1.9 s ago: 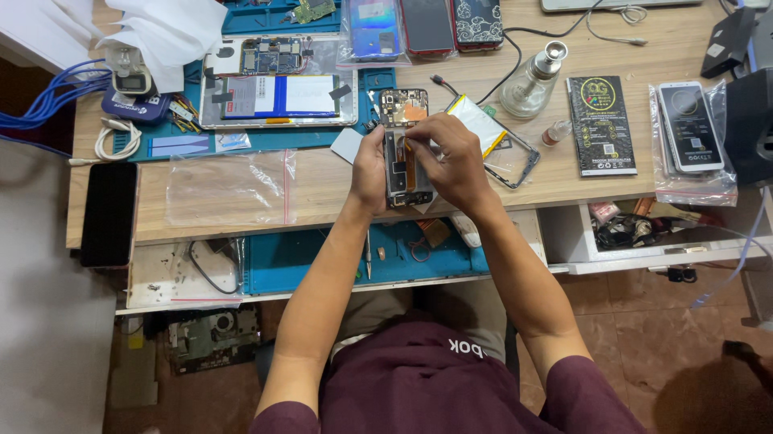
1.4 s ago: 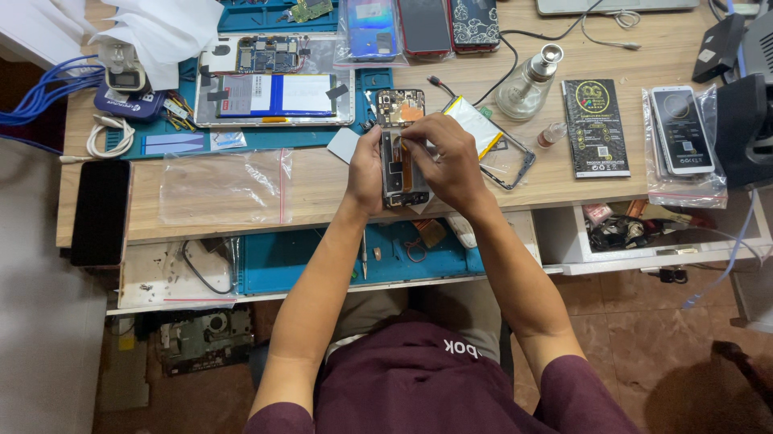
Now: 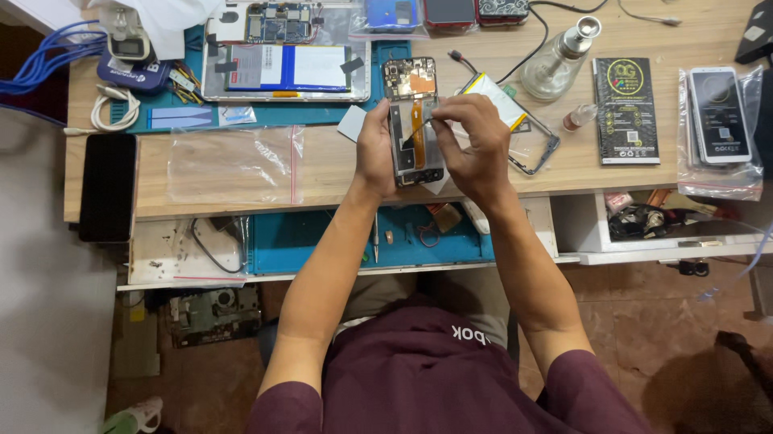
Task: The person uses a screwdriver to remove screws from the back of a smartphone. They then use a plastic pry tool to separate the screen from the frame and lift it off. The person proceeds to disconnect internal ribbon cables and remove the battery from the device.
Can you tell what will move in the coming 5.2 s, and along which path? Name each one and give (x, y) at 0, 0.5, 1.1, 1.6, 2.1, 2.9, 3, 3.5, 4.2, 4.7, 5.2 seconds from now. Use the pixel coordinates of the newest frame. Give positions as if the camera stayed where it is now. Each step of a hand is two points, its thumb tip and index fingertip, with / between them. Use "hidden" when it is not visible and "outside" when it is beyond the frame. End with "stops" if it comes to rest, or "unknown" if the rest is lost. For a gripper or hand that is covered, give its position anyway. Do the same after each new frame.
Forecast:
opened smartphone with orange ribbon cable: (413, 122) (403, 106) (409, 111) (410, 111) (404, 106) (398, 99) (403, 100) (401, 102) (409, 111) (418, 115) (420, 118)
left hand: (388, 109)/(425, 103) (374, 99)/(421, 81) (384, 103)/(425, 95) (381, 100)/(436, 94) (370, 101)/(422, 85) (366, 101)/(406, 73) (373, 101)/(416, 78) (369, 101)/(410, 75) (381, 107)/(426, 86) (392, 105)/(434, 94) (403, 108)/(433, 100)
right hand: (435, 123)/(433, 121) (417, 142)/(423, 131) (418, 129)/(423, 70) (420, 137)/(416, 140) (405, 161)/(412, 153) (402, 164)/(457, 96) (401, 164)/(419, 110) (417, 151)/(422, 138) (414, 145)/(404, 136) (417, 145)/(409, 134) (425, 147)/(416, 147)

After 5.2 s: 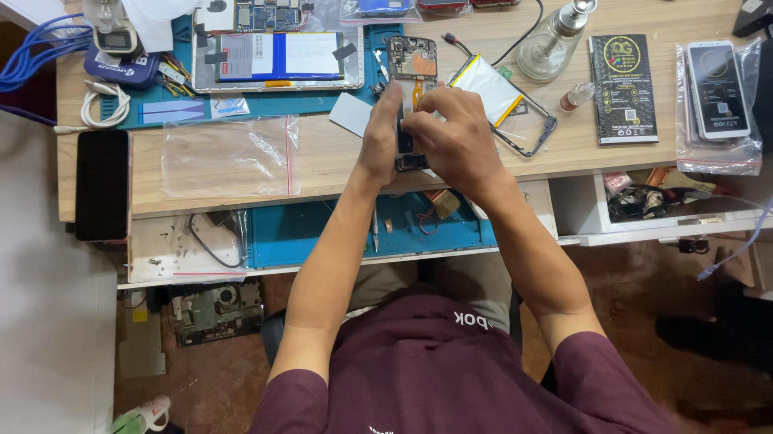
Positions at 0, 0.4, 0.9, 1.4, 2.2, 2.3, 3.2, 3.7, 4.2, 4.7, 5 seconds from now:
opened smartphone with orange ribbon cable: (414, 102) (416, 103) (409, 98) (400, 75) (402, 73) (403, 73) (408, 77) (409, 77) (411, 75) (418, 69) (420, 70)
left hand: (396, 93)/(426, 84) (413, 99)/(429, 89) (402, 91)/(416, 75) (376, 74)/(406, 56) (379, 74)/(413, 46) (382, 74)/(415, 48) (392, 80)/(407, 51) (393, 83)/(405, 52) (406, 84)/(409, 53) (414, 97)/(408, 52) (417, 101)/(410, 53)
right hand: (420, 132)/(411, 132) (417, 128)/(410, 133) (413, 138)/(412, 140) (395, 148)/(423, 105) (399, 150)/(409, 108) (402, 148)/(412, 110) (414, 143)/(416, 116) (414, 144)/(418, 111) (423, 143)/(422, 115) (434, 137)/(436, 118) (437, 136)/(436, 116)

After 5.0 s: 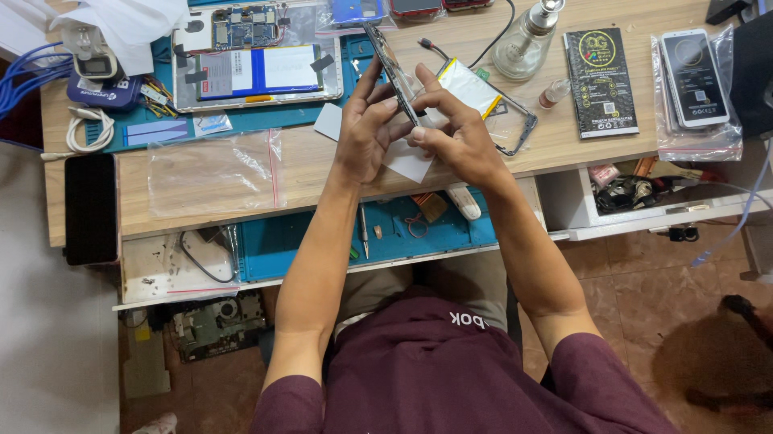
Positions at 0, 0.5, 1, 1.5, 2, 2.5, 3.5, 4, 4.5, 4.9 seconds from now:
opened smartphone with orange ribbon cable: (395, 78) (390, 82) (385, 87) (388, 85) (388, 86) (385, 93) (358, 74) (343, 74) (345, 78) (351, 82)
left hand: (394, 109)/(385, 61) (396, 111)/(383, 66) (391, 117)/(380, 73) (391, 112)/(383, 68) (392, 113)/(382, 71) (393, 118)/(374, 62) (351, 97)/(313, 55) (338, 96)/(295, 62) (345, 98)/(298, 67) (359, 102)/(298, 68)
right hand: (416, 142)/(413, 122) (415, 142)/(414, 124) (409, 146)/(403, 121) (412, 145)/(404, 121) (412, 146)/(404, 122) (411, 147)/(407, 124) (448, 153)/(461, 170) (424, 167)/(422, 154) (440, 149)/(445, 155) (443, 143)/(443, 144)

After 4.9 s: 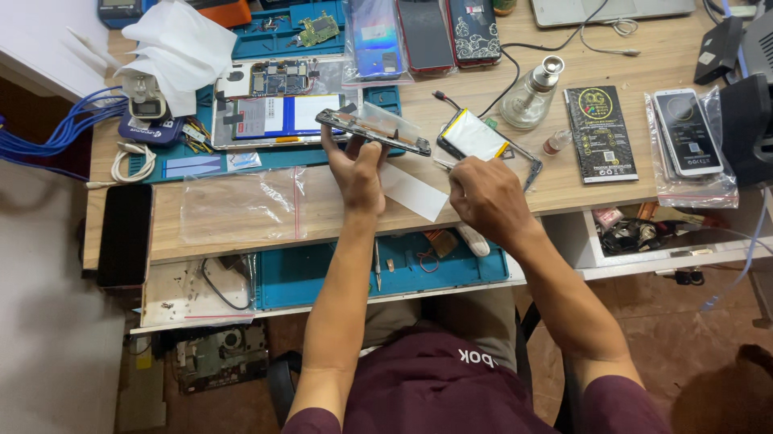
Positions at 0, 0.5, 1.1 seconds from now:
opened smartphone with orange ribbon cable: (373, 131) (392, 139) (389, 141)
left hand: (380, 149)/(326, 118) (408, 161)/(348, 123) (408, 164)/(349, 131)
right hand: (455, 188)/(455, 189) (430, 166)/(425, 172) (419, 166)/(419, 172)

